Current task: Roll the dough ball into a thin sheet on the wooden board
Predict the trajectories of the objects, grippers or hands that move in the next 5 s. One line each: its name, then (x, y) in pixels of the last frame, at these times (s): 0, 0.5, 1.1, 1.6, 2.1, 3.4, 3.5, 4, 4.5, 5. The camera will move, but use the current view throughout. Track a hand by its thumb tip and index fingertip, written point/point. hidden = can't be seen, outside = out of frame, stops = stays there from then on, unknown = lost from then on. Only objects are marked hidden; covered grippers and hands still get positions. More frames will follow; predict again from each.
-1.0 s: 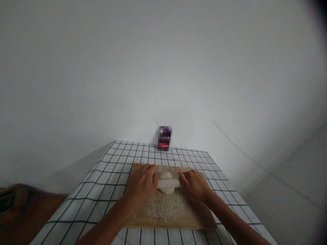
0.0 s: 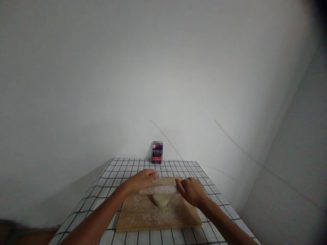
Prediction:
floured rolling pin: (159, 190) (158, 193) (160, 196) (161, 199) (160, 194) (160, 195) (160, 199) (161, 208) (160, 198) (161, 206)
left hand: (159, 175)/(159, 181) (151, 183)/(153, 182) (152, 186)/(154, 182) (154, 189)/(157, 183) (149, 185)/(153, 180) (151, 185)/(154, 181) (152, 188)/(155, 181) (155, 203)/(156, 186) (152, 187)/(154, 181) (153, 201)/(156, 187)
right hand: (176, 179)/(182, 194) (168, 178)/(176, 188) (173, 183)/(179, 196) (176, 191)/(177, 201) (172, 186)/(177, 191) (174, 187)/(177, 194) (175, 188)/(177, 197) (178, 202)/(177, 209) (174, 193)/(175, 194) (175, 195)/(175, 205)

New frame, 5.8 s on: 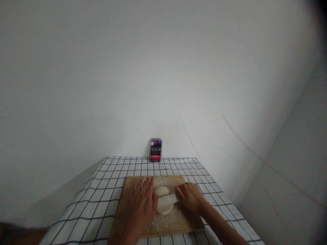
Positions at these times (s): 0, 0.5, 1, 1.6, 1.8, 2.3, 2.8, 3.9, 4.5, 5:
floured rolling pin: (162, 201) (163, 209) (162, 198) (164, 211) (162, 213) (163, 218) (158, 187) (160, 199) (162, 189) (164, 200)
round piece of dough: (163, 200) (164, 201) (163, 198) (164, 198) (163, 197) (159, 195) (158, 197) (162, 194) (162, 193) (164, 193)
left hand: (153, 193)/(154, 180) (158, 206)/(160, 187) (153, 191)/(156, 182) (157, 200)/(158, 186) unknown
right hand: (176, 187)/(180, 198) (180, 198)/(180, 204) (170, 180)/(172, 184) (176, 213)/(178, 205) (174, 222)/(181, 211) (177, 225)/(182, 215) (166, 192)/(181, 196) (173, 182)/(176, 188) (168, 171)/(166, 173) (179, 189)/(174, 186)

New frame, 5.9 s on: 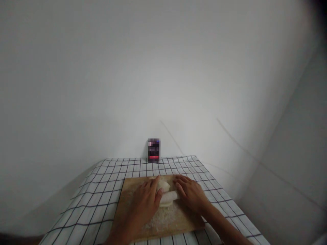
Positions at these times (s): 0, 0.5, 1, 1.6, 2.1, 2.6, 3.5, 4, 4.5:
floured rolling pin: (162, 199) (163, 197) (163, 200) (159, 217) (157, 204) (159, 211) (161, 207) (161, 207) (158, 203)
round piece of dough: (163, 193) (164, 192) (164, 193) (158, 195) (159, 196) (158, 196) (158, 197) (158, 195) (156, 194)
left hand: (160, 189)/(160, 178) (158, 188)/(159, 182) (157, 191)/(160, 179) (157, 189)/(159, 180) (150, 187)/(152, 182) (154, 206)/(152, 188) (156, 197)/(151, 182) (156, 199)/(151, 183) (152, 196)/(153, 185)
right hand: (177, 184)/(173, 183) (174, 178)/(173, 181) (178, 189)/(175, 190) (172, 225)/(177, 215) (168, 198)/(174, 200) (173, 201)/(168, 197) (171, 187)/(168, 183) (170, 186)/(166, 184) (168, 185)/(165, 186)

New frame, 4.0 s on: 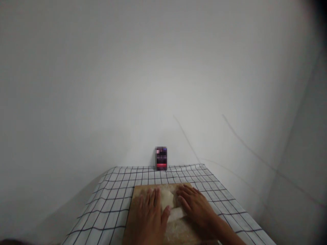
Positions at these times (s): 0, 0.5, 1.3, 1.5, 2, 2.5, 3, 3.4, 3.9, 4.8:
floured rolling pin: (170, 216) (167, 211) (169, 224) (168, 224) (164, 210) (160, 206) (167, 212) (166, 216) (166, 210) (164, 205)
round piece of dough: (167, 203) (165, 201) (166, 206) (166, 206) (167, 208) (165, 204) (165, 202) (167, 211) (167, 205) (166, 204)
left hand: (165, 207)/(160, 190) (161, 203)/(162, 193) (168, 218)/(160, 198) (168, 223)/(161, 200) (160, 194)/(159, 185) (165, 191)/(165, 192) (159, 195)/(161, 190) (160, 195)/(160, 190) (159, 196)/(160, 193) (160, 191)/(163, 191)
right hand: (178, 194)/(174, 192) (176, 193)/(174, 194) (180, 209)/(176, 203) (181, 213)/(178, 210) (180, 192)/(185, 206) (176, 189)/(182, 202) (177, 196)/(177, 198) (177, 195)/(178, 201) (178, 195)/(177, 199) (173, 187)/(176, 194)

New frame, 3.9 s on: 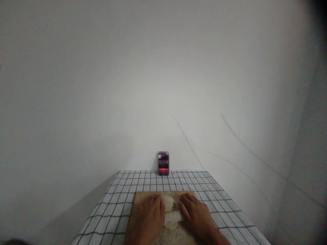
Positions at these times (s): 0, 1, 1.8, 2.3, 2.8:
floured rolling pin: (169, 218) (166, 212) (167, 211) (168, 219) (166, 209)
left hand: (161, 202)/(162, 200) (162, 197)/(165, 197) (158, 195)/(158, 193) (159, 207)/(162, 200) (158, 194)/(158, 194)
right hand: (180, 202)/(180, 206) (175, 193)/(179, 201) (177, 196)/(176, 200) (183, 208)/(177, 205) (176, 192)/(175, 194)

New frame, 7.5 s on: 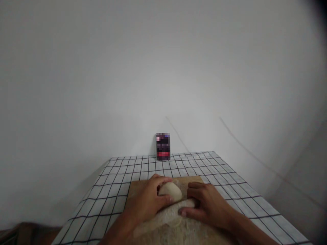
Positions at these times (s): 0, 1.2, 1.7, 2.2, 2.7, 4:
floured rolling pin: (165, 217) (174, 214) (171, 202) (172, 211) (170, 210) (174, 220)
left hand: (173, 199)/(175, 182) (161, 201)/(162, 182) (156, 191)/(157, 179) (161, 205)/(163, 190) (170, 192)/(171, 178) (164, 210)/(164, 191)
right hand: (179, 213)/(190, 209) (194, 209)/(187, 193) (184, 183)/(179, 179) (192, 197)/(187, 196) (188, 184)/(194, 199) (196, 212)/(190, 204)

